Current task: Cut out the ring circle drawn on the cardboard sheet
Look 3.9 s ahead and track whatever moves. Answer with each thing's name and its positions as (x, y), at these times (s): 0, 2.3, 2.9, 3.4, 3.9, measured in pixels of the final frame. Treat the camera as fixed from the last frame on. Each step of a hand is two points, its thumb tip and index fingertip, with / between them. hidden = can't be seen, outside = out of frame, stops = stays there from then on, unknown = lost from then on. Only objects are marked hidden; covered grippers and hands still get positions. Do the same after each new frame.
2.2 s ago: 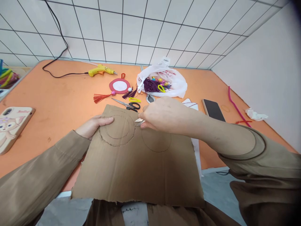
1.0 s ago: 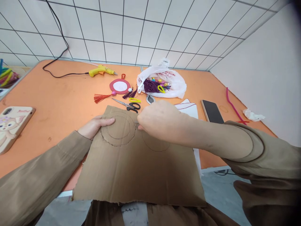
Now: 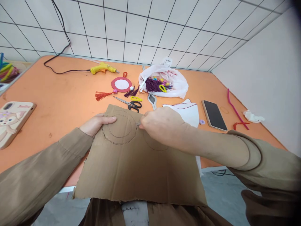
small metal cutting snips: (139, 124) (140, 119) (143, 118) (141, 120) (140, 120)
right hand: (145, 125)/(151, 129) (143, 123)/(152, 124) (145, 119)/(157, 120) (144, 122)/(154, 123) (139, 121)/(149, 124)

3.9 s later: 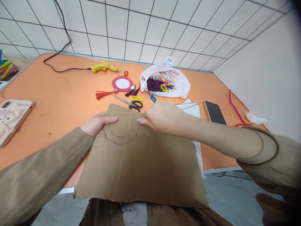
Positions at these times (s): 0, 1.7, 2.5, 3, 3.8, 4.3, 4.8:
right hand: (141, 121)/(151, 123) (144, 118)/(152, 121) (154, 116)/(152, 123) (144, 118)/(156, 117) (144, 115)/(153, 116) stops

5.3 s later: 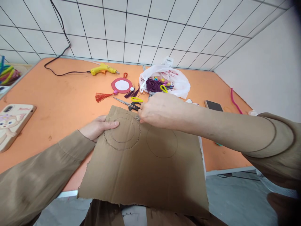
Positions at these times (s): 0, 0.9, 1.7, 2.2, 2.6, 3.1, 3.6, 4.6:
small metal cutting snips: (139, 118) (144, 114) (138, 115) (137, 116) (136, 117) (137, 115) (138, 114) (136, 115)
right hand: (148, 112)/(154, 121) (145, 114)/(155, 112) (142, 114)/(150, 115) (147, 112)/(154, 119) (145, 112)/(152, 119) unknown

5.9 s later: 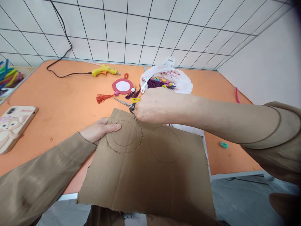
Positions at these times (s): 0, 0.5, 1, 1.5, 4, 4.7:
brown cardboard sheet with drawn circles: (147, 166) (148, 166) (148, 166) (150, 165) (107, 161) (110, 160)
small metal cutting snips: (136, 118) (137, 117) (138, 117) (141, 105) (151, 112) (147, 115)
left hand: (124, 125)/(127, 123) (124, 124)/(128, 122) (124, 124)/(128, 122) (125, 124)/(129, 122) (130, 102)/(117, 104) (135, 108)/(122, 106)
right hand: (153, 105)/(152, 115) (153, 108)/(152, 116) (148, 113)/(156, 119) (142, 109)/(153, 108) (148, 106)/(145, 113) (150, 116)/(155, 117)

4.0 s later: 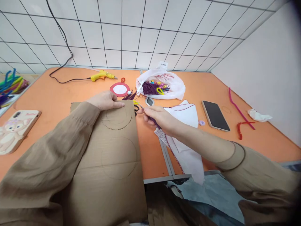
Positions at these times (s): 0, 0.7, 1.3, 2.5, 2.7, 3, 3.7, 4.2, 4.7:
small metal cutting snips: (145, 113) (141, 116) (138, 118) (138, 118) (137, 118) (138, 116) (139, 113) (138, 116) (137, 116)
left hand: (126, 105)/(114, 106) (131, 110)/(119, 108) (130, 110)/(119, 109) (130, 111)/(119, 109) (129, 111)/(119, 109) (130, 112)/(118, 108) (129, 112)/(118, 110) stops
right hand: (142, 108)/(139, 114) (144, 117)/(149, 118) (138, 123)/(151, 116) (136, 123)/(149, 116) (138, 122)/(147, 119) (142, 117)/(145, 118) (142, 115)/(147, 113) (139, 118)/(146, 115) (138, 118)/(143, 114)

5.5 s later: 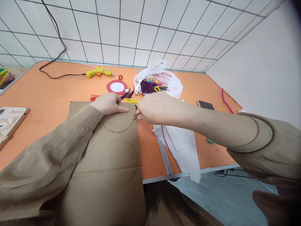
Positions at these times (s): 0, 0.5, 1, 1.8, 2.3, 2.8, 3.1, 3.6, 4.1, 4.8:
right hand: (139, 116)/(145, 116) (142, 114)/(145, 117) (141, 115)/(145, 118) (139, 115)/(146, 113) (148, 110)/(146, 115) (148, 112)/(147, 118) (147, 115)/(150, 120) (138, 112)/(147, 113) (141, 112)/(149, 114) (144, 110)/(146, 117)

